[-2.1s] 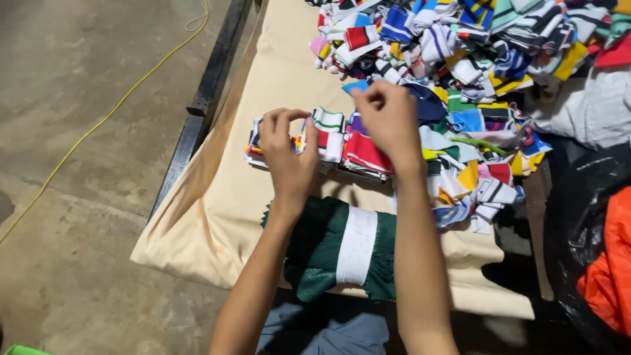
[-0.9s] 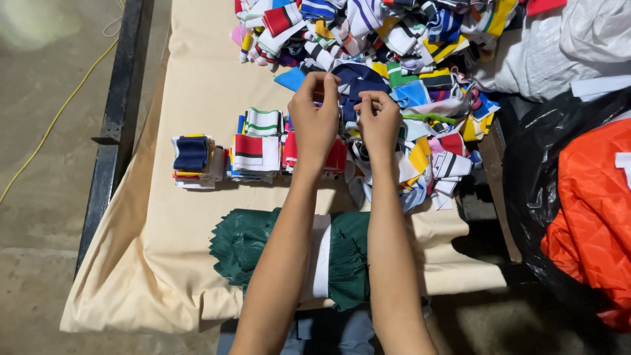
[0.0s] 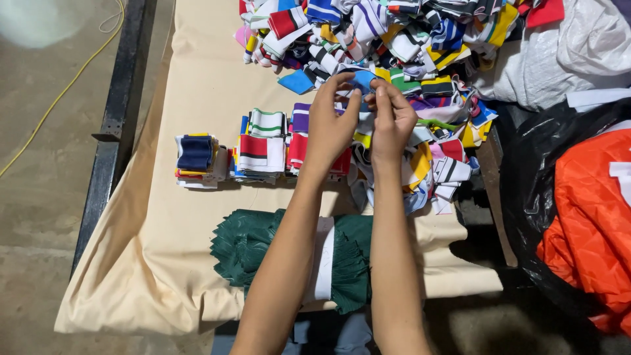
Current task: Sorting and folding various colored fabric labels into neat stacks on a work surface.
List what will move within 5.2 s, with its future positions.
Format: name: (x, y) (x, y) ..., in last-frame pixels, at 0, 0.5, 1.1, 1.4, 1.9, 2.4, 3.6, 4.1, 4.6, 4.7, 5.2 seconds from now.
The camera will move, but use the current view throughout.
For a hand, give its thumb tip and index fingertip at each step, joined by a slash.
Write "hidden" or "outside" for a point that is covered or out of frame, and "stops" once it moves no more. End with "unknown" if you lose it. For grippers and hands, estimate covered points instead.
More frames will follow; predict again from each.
light blue fabric label: (363, 81) (347, 84) (345, 88) (338, 88) (351, 93) (348, 91) (343, 102) (354, 92) (369, 93) (369, 93) (376, 85)
left hand: (357, 90)/(354, 72) (349, 80)/(341, 79) (341, 77)/(336, 73) (314, 73)/(307, 71) (348, 89)/(316, 66) (298, 71)/(289, 66) (310, 66)/(332, 54) (349, 79)/(360, 65) (368, 89)/(381, 76) (367, 91)/(381, 76) (366, 125)/(373, 73)
right hand: (379, 89)/(372, 83) (349, 90)/(354, 79) (343, 95)/(346, 96) (356, 92)/(359, 93) (378, 91)/(378, 82) (395, 90)/(403, 81) (392, 87)/(383, 81) (361, 89)/(360, 94) (378, 82)/(370, 95) (378, 82)/(370, 94) (370, 87)/(370, 93)

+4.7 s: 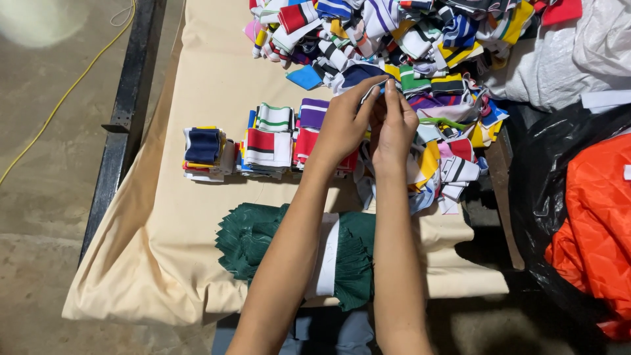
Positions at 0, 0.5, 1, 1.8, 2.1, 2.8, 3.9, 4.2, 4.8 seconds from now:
light blue fabric label: (380, 91) (386, 83) (392, 78) (337, 81) (336, 84) (336, 86) (351, 94) (364, 82) (371, 91)
left hand: (378, 89)/(392, 74) (375, 123)/(384, 71) (374, 75)/(378, 128) (307, 59)/(325, 40) (306, 60)/(324, 43) (306, 58)/(324, 41) (335, 66)/(350, 52) (367, 82)/(376, 63) (365, 77)/(365, 58)
right hand: (389, 80)/(380, 92) (380, 86)/(380, 92) (402, 82)/(398, 92) (370, 89)/(364, 91) (359, 90)/(357, 90) (367, 88)/(362, 84) (370, 89)/(361, 99) (373, 90)/(361, 89) (376, 85)/(370, 99)

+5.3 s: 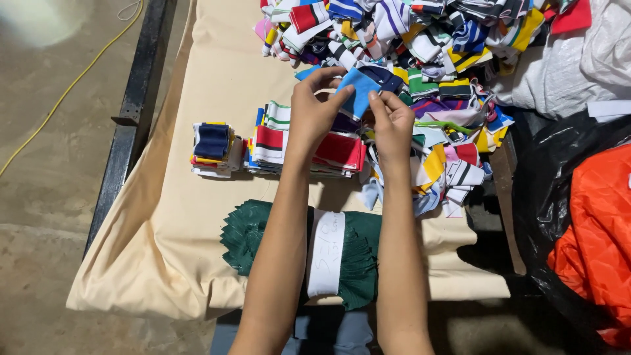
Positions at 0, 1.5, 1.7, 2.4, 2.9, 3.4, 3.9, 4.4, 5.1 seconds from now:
light blue fabric label: (358, 92) (277, 144) stops
left hand: (353, 88)/(344, 69) (271, 148)/(260, 132) (268, 148)/(259, 132) (265, 149)/(256, 127) (270, 149)/(253, 127) (351, 105)/(348, 113) (377, 76)/(373, 93) (373, 91)/(375, 98) (387, 97)/(384, 95)
right hand: (369, 91)/(364, 99) (291, 136)/(296, 133) (279, 153)/(281, 124) (289, 171)/(301, 159) (281, 165)/(299, 157) (373, 100)/(367, 108) (386, 109)/(383, 104) (378, 106)/(380, 100) (399, 99)/(405, 90)

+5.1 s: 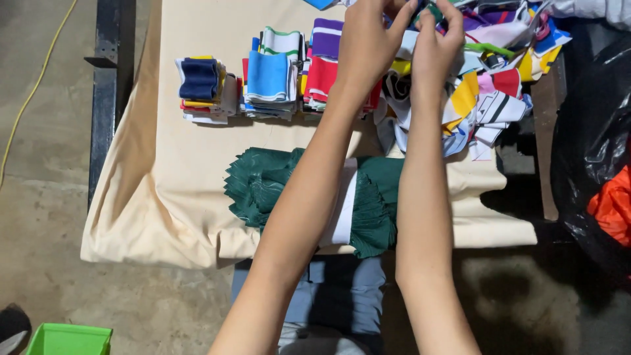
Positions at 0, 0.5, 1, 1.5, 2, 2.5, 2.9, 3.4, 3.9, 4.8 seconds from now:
purple fabric label with red stripe: (485, 17) (485, 17) (485, 17) (485, 17) (485, 17) outside outside outside (399, 2) (394, 23)
left hand: (414, 4)/(411, 2) outside/(354, 5) outside outside/(429, 6) outside/(429, 18) outside outside outside/(410, 7) outside outside
right hand: (429, 12)/outside (396, 38)/(397, 33) (416, 67)/(442, 39) (428, 29)/(417, 13) (427, 27)/(449, 14) (453, 8)/outside (426, 6)/outside (431, 4)/outside (424, 34)/(440, 11) (420, 26)/outside

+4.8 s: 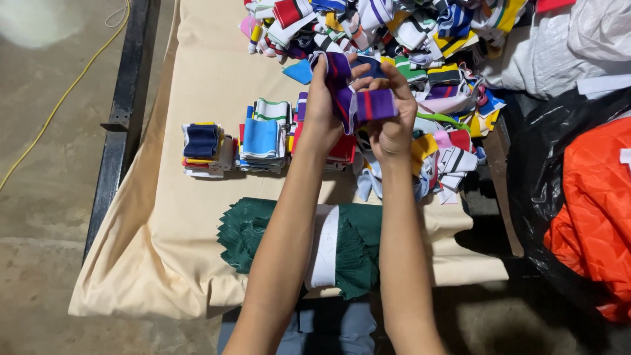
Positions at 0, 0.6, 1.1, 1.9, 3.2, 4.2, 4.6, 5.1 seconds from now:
purple fabric label with red stripe: (353, 101) (365, 190) (355, 229) (350, 240) (359, 182) (355, 174) (343, 165) (326, 149)
left hand: (322, 55)/(358, 55) (348, 162)/(379, 169) (354, 247)/(383, 193) (312, 194)/(357, 179) (338, 140)/(366, 128) (364, 161)/(369, 133) (317, 120)/(342, 101) (255, 90)/(278, 66)
right hand: (372, 103)/(384, 65) (378, 171)/(379, 164) (369, 207)/(369, 208) (363, 228)/(365, 233) (360, 163)/(355, 161) (355, 160)/(351, 167) (331, 180)/(342, 175) (379, 168)/(375, 178)

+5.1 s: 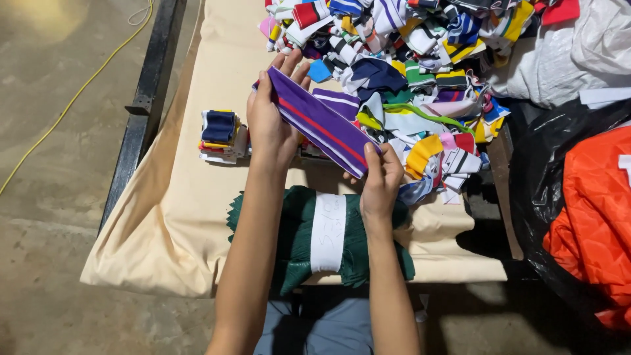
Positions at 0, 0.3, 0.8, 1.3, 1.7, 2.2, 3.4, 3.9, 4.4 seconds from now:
purple fabric label with red stripe: (321, 123) (320, 129) (347, 157) (363, 155) (368, 155) (365, 162) (360, 141) (356, 138) (347, 129)
left hand: (262, 70)/(284, 52) (257, 94)/(270, 73) (326, 121)/(341, 98) (364, 147)/(381, 130) (372, 159)/(381, 132) (354, 148)/(378, 123) (347, 136)/(327, 109) (339, 126)/(319, 116) (327, 121)/(321, 114)
right hand: (369, 146)/(366, 157) (372, 147)/(384, 140) (374, 148)/(381, 141) (371, 152)/(381, 149) (376, 152)/(381, 151) (381, 153)/(391, 151) (379, 144)/(383, 138) (375, 139)/(382, 135) (362, 123)/(371, 120)

